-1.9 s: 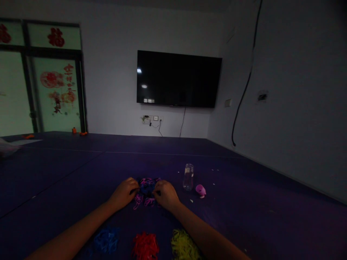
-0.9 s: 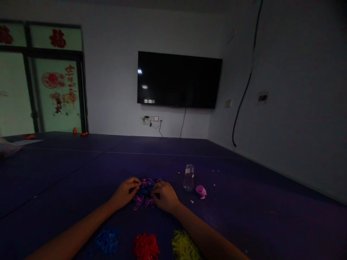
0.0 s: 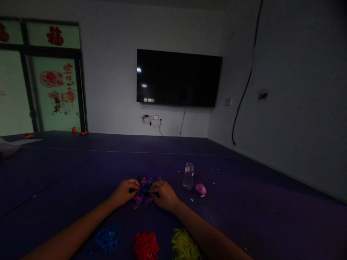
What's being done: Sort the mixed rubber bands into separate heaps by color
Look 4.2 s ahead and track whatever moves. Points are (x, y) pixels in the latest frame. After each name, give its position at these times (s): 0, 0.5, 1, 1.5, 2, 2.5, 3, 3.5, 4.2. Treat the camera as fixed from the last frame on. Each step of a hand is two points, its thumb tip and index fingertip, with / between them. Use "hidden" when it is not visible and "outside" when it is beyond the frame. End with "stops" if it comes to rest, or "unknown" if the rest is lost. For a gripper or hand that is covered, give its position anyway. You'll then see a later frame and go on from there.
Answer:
left hand: (136, 192)/(141, 194) (137, 188)/(143, 183) (136, 182)/(136, 176) (134, 182)/(136, 176) (130, 179)/(134, 174) (136, 185)/(138, 185) (135, 187)/(131, 194) (134, 186)/(133, 190) (135, 190)/(137, 193)
right hand: (153, 195)/(147, 195) (153, 194)/(151, 196) (157, 187)/(153, 190) stops

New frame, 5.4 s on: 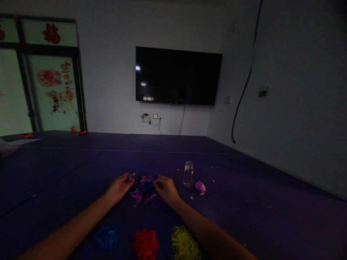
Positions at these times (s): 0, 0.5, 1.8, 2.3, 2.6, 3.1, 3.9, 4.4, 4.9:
small bunch of blue rubber bands: (128, 178) hidden hidden hidden hidden (126, 172) hidden hidden (130, 185)
left hand: (129, 177)/(127, 176) (125, 166)/(126, 171) (134, 172)/(132, 172) (130, 177)/(132, 173) (128, 177)/(131, 174) (128, 174)/(129, 171) (138, 179)/(138, 182) (135, 173)/(135, 175) (136, 180)/(135, 176)

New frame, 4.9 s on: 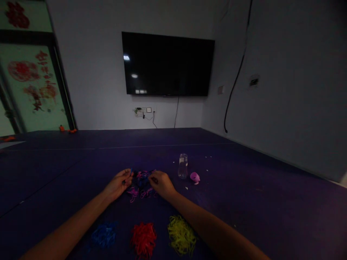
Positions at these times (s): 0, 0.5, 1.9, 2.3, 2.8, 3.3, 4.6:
small bunch of blue rubber bands: (126, 181) (126, 184) hidden (104, 219) hidden hidden hidden
left hand: (132, 175)/(130, 172) (132, 177)/(132, 174) (134, 181)/(127, 191) (118, 194)/(116, 213) (114, 188)/(118, 200) (143, 175)/(144, 177) (137, 180)/(141, 178)
right hand: (150, 180)/(147, 182) (152, 176)/(149, 177) (145, 191)/(136, 191) (121, 222)/(109, 229) (138, 186)/(134, 187) (161, 175)/(158, 178) (161, 183)/(156, 184)

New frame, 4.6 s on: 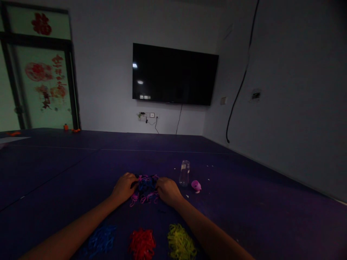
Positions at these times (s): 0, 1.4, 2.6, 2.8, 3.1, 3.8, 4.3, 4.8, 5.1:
left hand: (137, 184)/(141, 183) (131, 181)/(132, 183) (137, 184)/(138, 186) (136, 184)/(139, 188) (136, 183)/(138, 187) (135, 182)/(136, 183) (137, 179)/(135, 181) (141, 189)/(140, 192) (139, 188)/(142, 191)
right hand: (161, 189)/(156, 190) (159, 190)/(155, 190) (157, 186)/(152, 183) (157, 184)/(154, 183) (164, 184)/(157, 182) (159, 187)/(152, 185) stops

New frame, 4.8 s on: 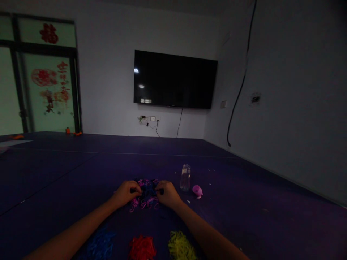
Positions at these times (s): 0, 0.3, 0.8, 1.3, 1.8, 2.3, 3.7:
left hand: (141, 194)/(141, 196) (140, 193)/(142, 195) (139, 187)/(140, 190) (138, 184)/(138, 187) (138, 186)/(139, 187) (138, 186)/(139, 186) (134, 185)/(140, 185)
right hand: (160, 193)/(153, 192) (159, 192)/(153, 190) (159, 189)/(156, 191) (159, 188)/(155, 190) (163, 184)/(156, 184) (158, 192)/(153, 193) (160, 188)/(152, 187)

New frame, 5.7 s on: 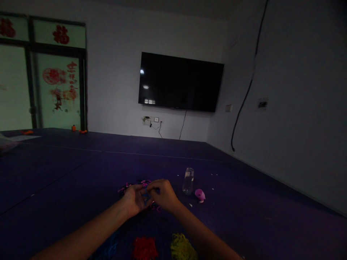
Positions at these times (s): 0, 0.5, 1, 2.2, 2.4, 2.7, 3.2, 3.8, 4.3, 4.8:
small bunch of blue rubber bands: (145, 194) (144, 196) (106, 227) hidden hidden hidden hidden hidden hidden hidden
left hand: (146, 187)/(147, 187) (146, 185)/(146, 184) (117, 203)/(118, 209) (139, 188)/(143, 189) (139, 189)/(142, 191) (139, 189)/(144, 191) (139, 191)/(145, 193) (139, 189)/(143, 192) (136, 187)/(139, 190) (139, 189)/(141, 192)
right hand: (152, 191)/(144, 194) (147, 188)/(148, 188) (164, 182)/(163, 188) (158, 196)/(151, 194) (157, 196)/(152, 196) (156, 196)/(151, 193) (156, 196)/(152, 195) (156, 197)/(152, 197) (156, 198)/(153, 198) (157, 198)/(155, 200)

